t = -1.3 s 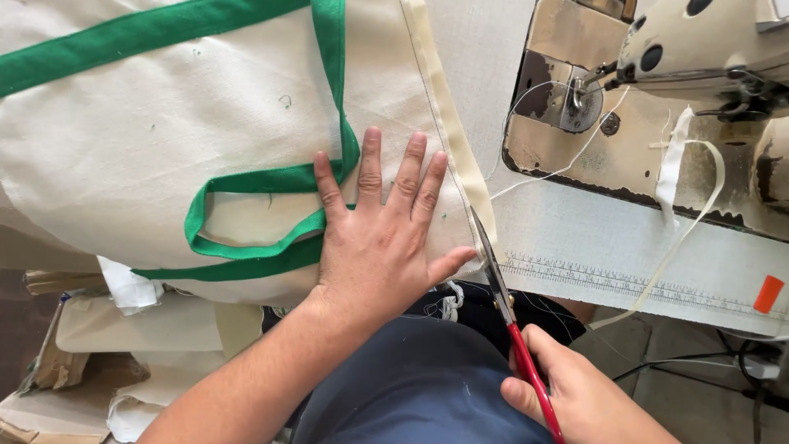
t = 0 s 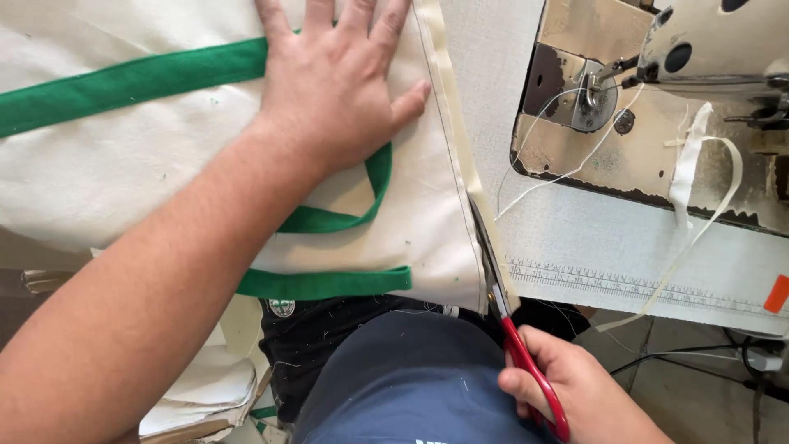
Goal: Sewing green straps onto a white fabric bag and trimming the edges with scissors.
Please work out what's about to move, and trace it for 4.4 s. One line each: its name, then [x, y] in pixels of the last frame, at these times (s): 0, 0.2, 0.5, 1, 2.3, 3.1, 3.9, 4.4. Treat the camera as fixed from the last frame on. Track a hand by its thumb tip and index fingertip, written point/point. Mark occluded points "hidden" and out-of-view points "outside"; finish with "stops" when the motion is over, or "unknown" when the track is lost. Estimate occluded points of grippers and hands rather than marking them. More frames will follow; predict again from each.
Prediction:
white fabric bag with green straps: [247, 130] [241, 172] [251, 208] [251, 200] [256, 217] [241, 215] [130, 159] [275, 56]
red-handled scissors: [507, 318] [514, 344] [508, 329] [516, 327] [498, 282] [489, 218] [535, 204] [754, 192]
left hand: [435, 85]/outside [437, 138]/[414, 35] [434, 171]/[408, 71] [437, 160]/[406, 56] [441, 203]/[406, 103] [445, 205]/[407, 104] [374, 240]/[374, 132] outside
right hand: [495, 376]/[515, 383] [518, 411]/[516, 403] [504, 395]/[508, 391] [510, 388]/[527, 391] [494, 343]/[500, 339] [490, 273]/[498, 283] [545, 276]/[582, 265] [700, 214]/[738, 227]

